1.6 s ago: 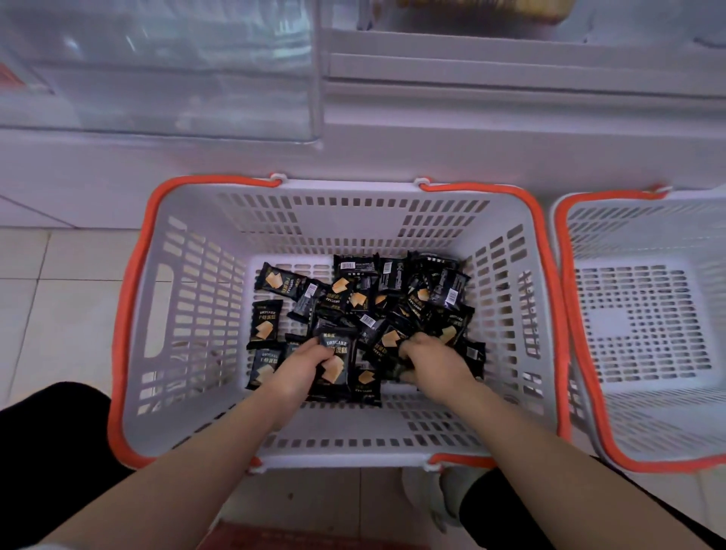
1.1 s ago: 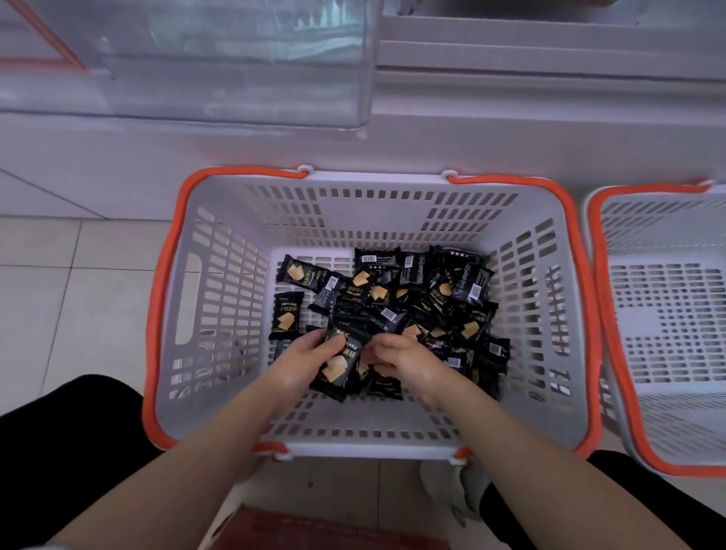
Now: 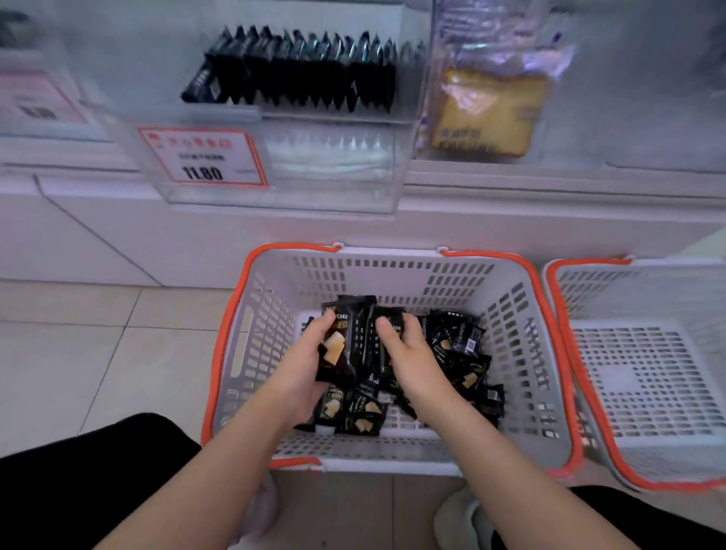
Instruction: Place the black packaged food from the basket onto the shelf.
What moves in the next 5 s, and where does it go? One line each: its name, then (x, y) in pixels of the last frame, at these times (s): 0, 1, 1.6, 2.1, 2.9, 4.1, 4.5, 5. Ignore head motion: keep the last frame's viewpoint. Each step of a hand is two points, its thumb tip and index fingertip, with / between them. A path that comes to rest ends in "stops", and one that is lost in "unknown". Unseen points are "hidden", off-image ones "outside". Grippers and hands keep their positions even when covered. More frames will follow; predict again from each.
bunch of black cake packets: (361, 340) (284, 84) (274, 108) (239, 107) (239, 89) hidden hidden hidden
left hand: (338, 313)/(365, 318) outside/(298, 33) (199, 103)/(200, 82) (204, 116)/(213, 79) (189, 59)/(207, 55) (376, 372)/(378, 361) (383, 349)/(388, 328) (396, 359)/(396, 341)
right hand: (376, 312)/(387, 298) (216, 43)/outside (240, 103)/(269, 88) (238, 134)/(259, 93) (243, 111)/(274, 98) (462, 366)/(450, 336) (464, 349)/(456, 316) (441, 371)/(435, 345)

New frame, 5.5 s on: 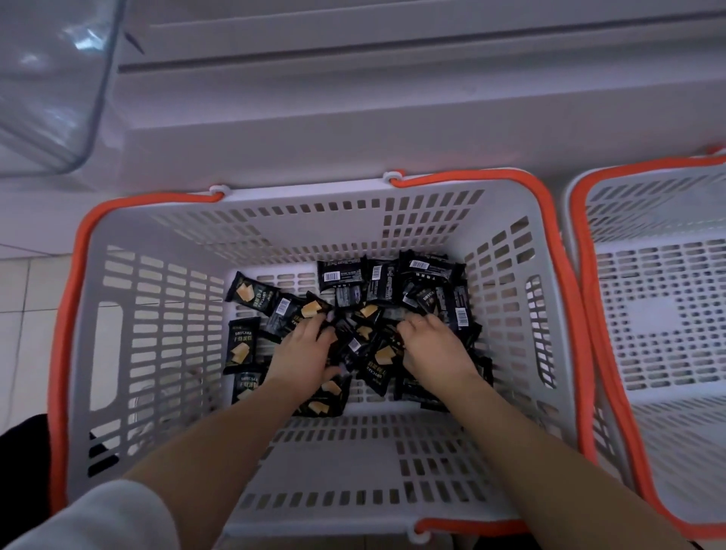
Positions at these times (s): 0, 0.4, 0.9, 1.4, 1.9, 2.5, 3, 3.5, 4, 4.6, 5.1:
bunch of black cake packets: hidden (395, 338) (340, 340) (305, 414) (330, 383) (316, 393) (348, 378) (321, 398) (348, 389) (409, 360) (185, 421)
left hand: (340, 362)/(331, 319) (326, 351)/(348, 323) (299, 320)/(336, 347) (276, 371)/(308, 399) (279, 404)/(271, 366) (272, 404)/(280, 348) (293, 414)/(297, 364) (252, 401)/(288, 398) (305, 431)/(318, 414) (282, 471)/(311, 410) outside
right hand: (408, 347)/(395, 320) (393, 342)/(399, 336) (360, 356)/(365, 330) (358, 443)/(330, 427) (388, 420)/(407, 376) (290, 495)/(298, 443) (358, 425)/(391, 371) (345, 440)/(318, 443) (336, 408)/(415, 340) (390, 391)/(401, 364) (151, 425)/(65, 432)

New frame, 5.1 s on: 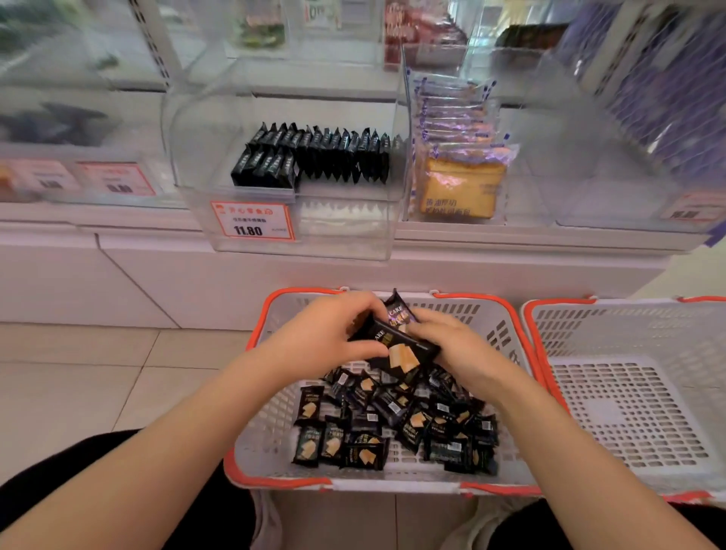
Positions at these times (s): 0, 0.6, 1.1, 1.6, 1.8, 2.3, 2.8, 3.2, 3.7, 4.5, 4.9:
bunch of black cake packets: (394, 338) (320, 177) (331, 184) (313, 180) (317, 181) (311, 182) (308, 180) (306, 170) stops
left hand: (390, 349)/(394, 319) (290, 138)/(284, 115) (290, 191)/(297, 172) (306, 205)/(302, 166) (304, 188)/(301, 160) (291, 189)/(295, 158) (292, 164)/(294, 154) (352, 254)/(360, 250) (377, 398)/(373, 401) (369, 437)/(375, 430) (379, 439)/(379, 437)
right hand: (400, 324)/(379, 321) (302, 169)/(299, 176) (312, 173)/(327, 178) (300, 205)/(309, 190) (310, 199)/(323, 193) (331, 177)/(325, 173) (307, 186)/(308, 148) (389, 279)/(381, 274) (456, 412)/(462, 411) (458, 392)/(464, 367) (451, 421)/(439, 382)

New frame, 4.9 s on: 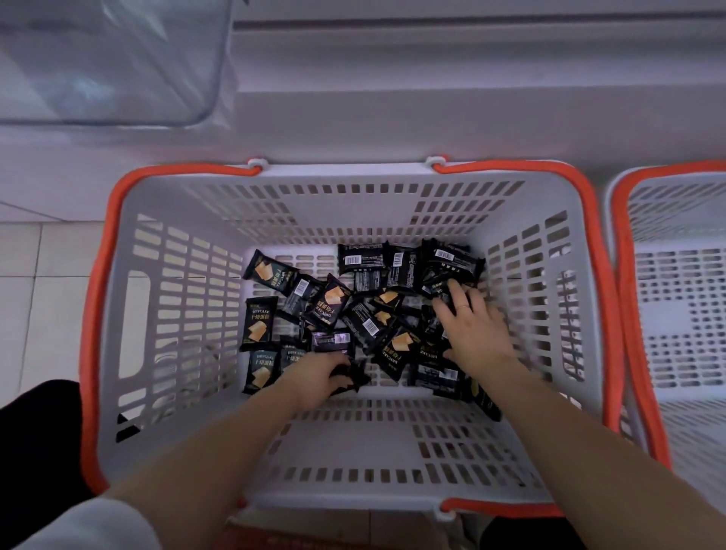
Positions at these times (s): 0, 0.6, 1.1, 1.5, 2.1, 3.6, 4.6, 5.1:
bunch of black cake packets: hidden (418, 345) (347, 361) (348, 346) (393, 362) (353, 338) hidden outside
left hand: (348, 372)/(351, 364) (338, 354)/(346, 359) (321, 370)/(324, 360) (337, 363)/(324, 340) (388, 400)/(388, 335) (335, 403)/(318, 362) unknown
right hand: (448, 344)/(436, 293) (418, 360)/(412, 350) (332, 398)/(341, 371) (380, 353)/(353, 353) (369, 362)/(372, 380) (365, 435)/(373, 418) unknown

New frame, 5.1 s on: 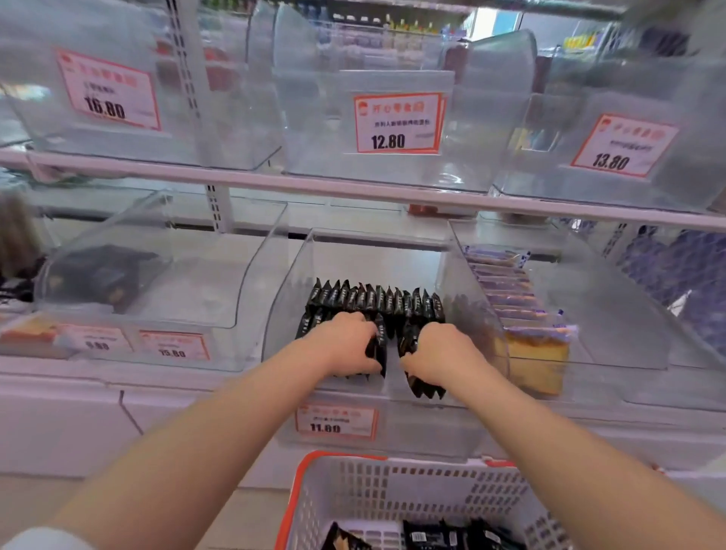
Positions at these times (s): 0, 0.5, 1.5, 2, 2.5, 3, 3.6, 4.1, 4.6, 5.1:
bunch of black cake packets: (422, 361) (396, 348) (406, 347) (409, 344) (403, 355) stops
left hand: (378, 363)/(371, 332) (393, 376)/(378, 323) (394, 362)/(377, 325) (408, 345)/(398, 322) outside/(440, 546) outside outside outside outside outside
right hand: (406, 357)/(422, 361) (386, 375)/(401, 364) (420, 308)/(414, 304) (427, 340)/(416, 339) outside outside outside outside outside outside

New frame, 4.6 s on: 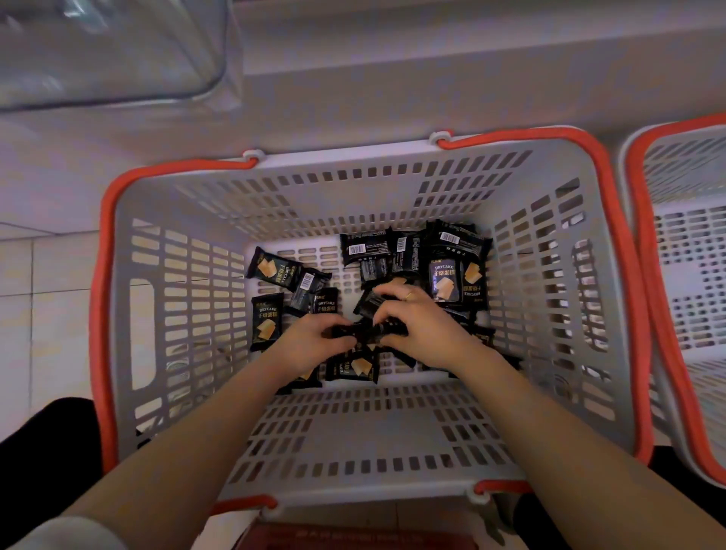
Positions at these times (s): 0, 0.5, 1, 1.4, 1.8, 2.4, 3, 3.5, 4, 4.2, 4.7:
bunch of black cake packets: (377, 318) (420, 335) (432, 309) (440, 271) (357, 251) hidden hidden hidden outside outside outside
left hand: (356, 336)/(360, 334) (349, 327)/(348, 312) (361, 326)/(354, 332) (324, 246)/(358, 256) (297, 224)/(345, 221) unknown
right hand: (378, 338)/(373, 325) (405, 328)/(408, 325) (424, 298)/(420, 294) (426, 248)/(422, 239) (369, 234)/(354, 221) unknown

